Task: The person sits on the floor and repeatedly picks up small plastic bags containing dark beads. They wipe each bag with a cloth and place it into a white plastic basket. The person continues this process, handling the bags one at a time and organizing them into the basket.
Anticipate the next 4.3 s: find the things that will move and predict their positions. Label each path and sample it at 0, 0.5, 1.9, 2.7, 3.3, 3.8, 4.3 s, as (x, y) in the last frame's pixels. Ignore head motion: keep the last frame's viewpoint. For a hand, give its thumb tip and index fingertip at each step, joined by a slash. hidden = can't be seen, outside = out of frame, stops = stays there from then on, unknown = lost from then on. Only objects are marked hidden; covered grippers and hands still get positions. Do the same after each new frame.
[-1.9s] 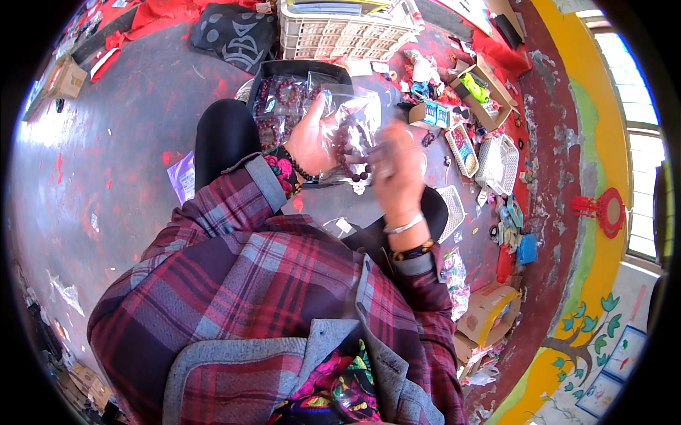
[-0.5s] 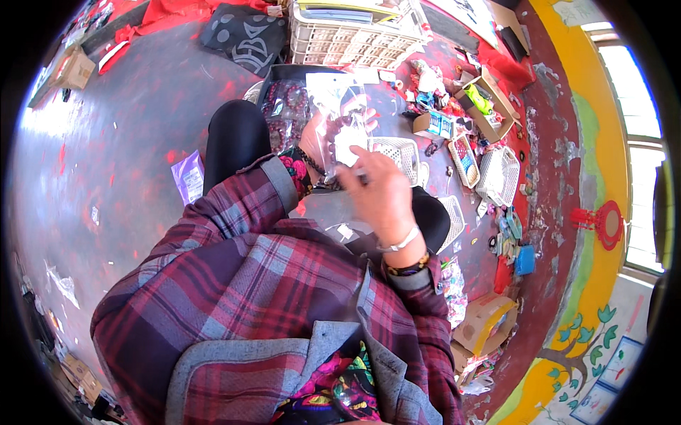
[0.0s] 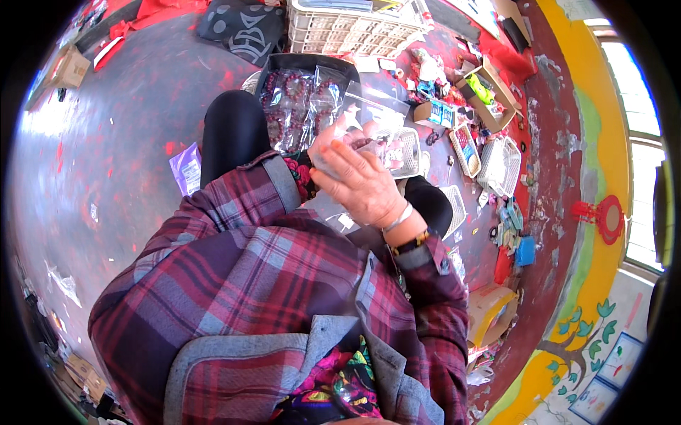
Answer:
grey-mauve wiping cloth: (332, 161) (410, 122) (425, 170) (473, 204) (474, 201) (469, 198) (456, 183)
clear bag with dark bead bracelet: (364, 133) (352, 147) (300, 128) hidden hidden hidden hidden
clear bag with dark bead bracelet: hidden hidden (374, 154) (374, 154) (375, 161) (385, 161) (414, 147)
left hand: (344, 109)/(387, 123) (344, 98)/(380, 108) (295, 142)/(292, 134) (368, 156)/(365, 146) (373, 163)/(369, 155) (386, 161)/(384, 161) (403, 117)/(418, 129)
right hand: (343, 182)/(322, 167) (424, 116)/(421, 101) (438, 156)/(433, 146) (491, 202)/(484, 184) (491, 197)/(483, 183) (486, 192)/(480, 177) (476, 177)/(466, 163)

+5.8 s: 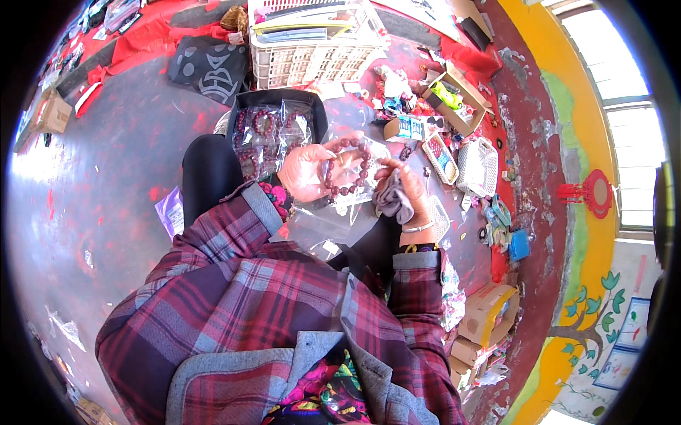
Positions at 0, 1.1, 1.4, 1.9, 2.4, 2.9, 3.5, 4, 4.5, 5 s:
grey-mauve wiping cloth: (392, 195) (341, 189) (317, 188) (384, 168) (382, 199) (377, 204) (372, 202) (411, 183) (440, 214) (453, 223)
clear bag with dark bead bracelet: (346, 168) (334, 160) (348, 144) (335, 170) (288, 151) (281, 149) (281, 149) (281, 149) hidden hidden
left hand: (333, 153)/(362, 137) (314, 124)/(350, 130) (314, 144)/(340, 142) (319, 128)/(354, 136) (276, 137)/(284, 142) (266, 118)/(248, 106) (274, 151)/(261, 136) (280, 129)/(271, 117) (346, 188)/(343, 180) (347, 174)/(351, 166)
right hand: (402, 166)/(385, 162) (342, 185)/(342, 161) (322, 168)/(316, 144) (388, 142)/(389, 140) (390, 175)/(384, 179) (380, 180)/(378, 183) (374, 179)/(371, 175) (422, 170)/(411, 165) (460, 203)/(446, 192) (469, 216)/(457, 206)

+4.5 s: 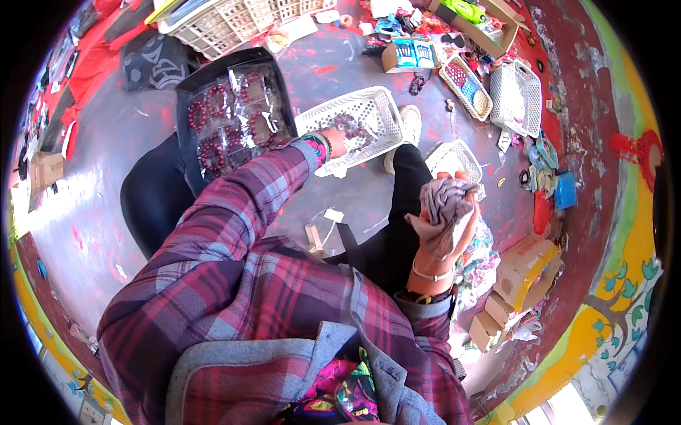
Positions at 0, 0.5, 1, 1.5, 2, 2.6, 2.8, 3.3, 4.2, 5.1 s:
grey-mauve wiping cloth: (444, 210) (462, 229) (448, 215) (375, 187) (247, 190) (316, 224) (267, 238) (286, 222) (235, 206) (382, 150)
clear bag with dark bead bracelet: (349, 130) (349, 130) (358, 127) (253, 170) (249, 206) (210, 186) (234, 176) (254, 149) (254, 211) (194, 149)
left hand: (341, 146)/(338, 136) (343, 126)/(349, 113) (352, 127)/(361, 120) (231, 160)/(271, 134) (223, 181)/(260, 171) (192, 175)/(208, 158) (210, 153)/(233, 145) (193, 141)/(239, 132) (215, 159)/(265, 161) (188, 142)/(184, 137)
right hand: (477, 194)/(456, 173) (491, 214)/(473, 196) (477, 197)/(455, 177) (392, 172)/(388, 142) (252, 164)/(234, 145) (304, 197)/(301, 170) (258, 213)/(248, 189) (290, 184)/(273, 186) (243, 190)/(226, 169) (391, 136)/(386, 122)

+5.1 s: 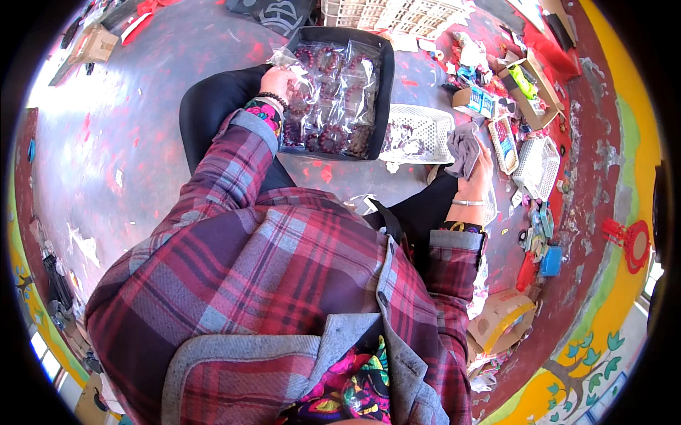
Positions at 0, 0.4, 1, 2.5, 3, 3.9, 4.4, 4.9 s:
grey-mauve wiping cloth: (463, 149) (459, 152) (454, 148) (495, 188) (468, 159) (417, 113) (422, 169) (378, 170)
clear bag with dark bead bracelet: (295, 83) (323, 93) (329, 97) hidden hidden hidden hidden hidden
clear bag with dark bead bracelet: hidden hidden hidden (419, 122) (376, 102) (358, 123) (371, 135) (362, 104)
left hand: (294, 73)/(292, 68) (320, 89)/(319, 84) (320, 108)/(314, 94) (419, 115)/(425, 116) (373, 72)/(401, 81) (354, 80)/(380, 96) (364, 87)/(398, 104) (326, 57)/(380, 70)
right hand: (474, 141)/(471, 132) (471, 141)/(470, 134) (469, 141)/(466, 133) (509, 187)/(503, 169) (488, 158)/(478, 142) (422, 99)/(419, 95) (410, 128)/(398, 123) (387, 140)/(380, 124)

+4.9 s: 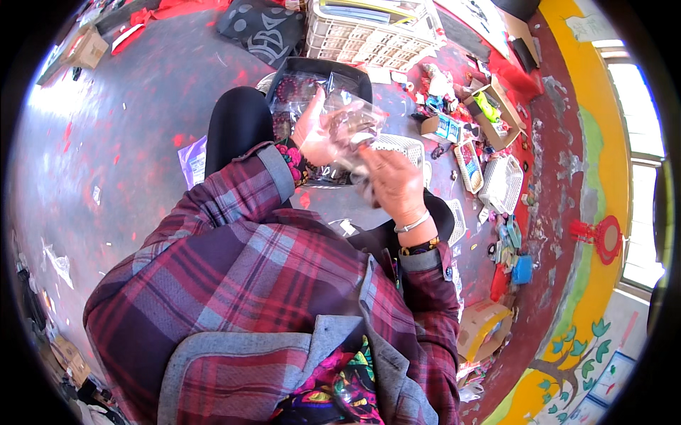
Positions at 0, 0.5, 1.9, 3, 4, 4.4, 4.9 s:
grey-mauve wiping cloth: (368, 189) (328, 156) (409, 188) (473, 217) (463, 201) (394, 165) (401, 131)
clear bag with dark bead bracelet: (353, 132) (356, 120) (332, 133) hidden hidden hidden hidden
clear bag with dark bead bracelet: hidden hidden (377, 169) (377, 169) (403, 151) (382, 149) (381, 166)
left hand: (321, 89)/(367, 102) (328, 97)/(366, 111) (331, 132)/(335, 127) (378, 163)/(375, 158) (402, 147)/(417, 139) (374, 118)/(400, 134) (386, 133)/(404, 146)
right hand: (376, 163)/(370, 149) (354, 158)/(357, 136) (420, 174)/(416, 175) (485, 216)/(481, 209) (480, 208)/(474, 193) (403, 174)/(412, 156) (409, 129)/(410, 117)

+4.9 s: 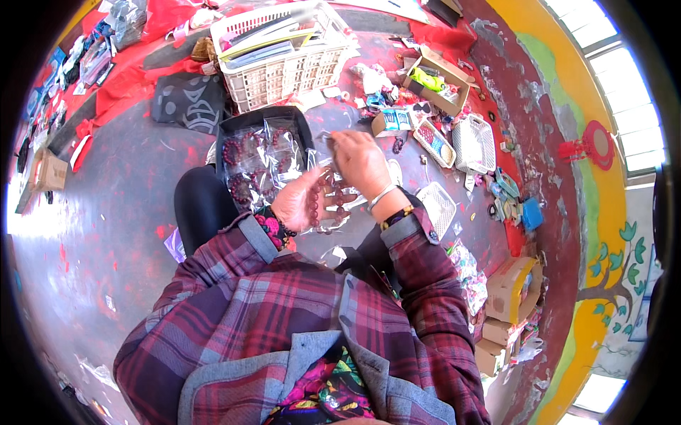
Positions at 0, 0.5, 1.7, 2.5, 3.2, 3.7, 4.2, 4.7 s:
grey-mauve wiping cloth: (334, 154) (365, 209) (296, 178) (372, 182) (365, 190) (355, 194) (373, 180) (444, 192)
clear bag with dark bead bracelet: (328, 197) (327, 196) (327, 171) (263, 165) (272, 186) (272, 200) (272, 203) hidden
left hand: (316, 165)/(341, 168) (309, 160)/(336, 161) (295, 158)/(327, 156) (260, 140)/(270, 134) (260, 189)/(262, 180) (263, 208)/(269, 204) (261, 205)/(259, 204) (350, 186)/(351, 185)
right hand: (341, 149)/(337, 136) (355, 167)/(347, 166) (300, 219)/(291, 195) (378, 164)/(382, 161) (368, 174)/(371, 170) (359, 180)/(362, 175) (398, 165)/(392, 163) (471, 184)/(458, 179)

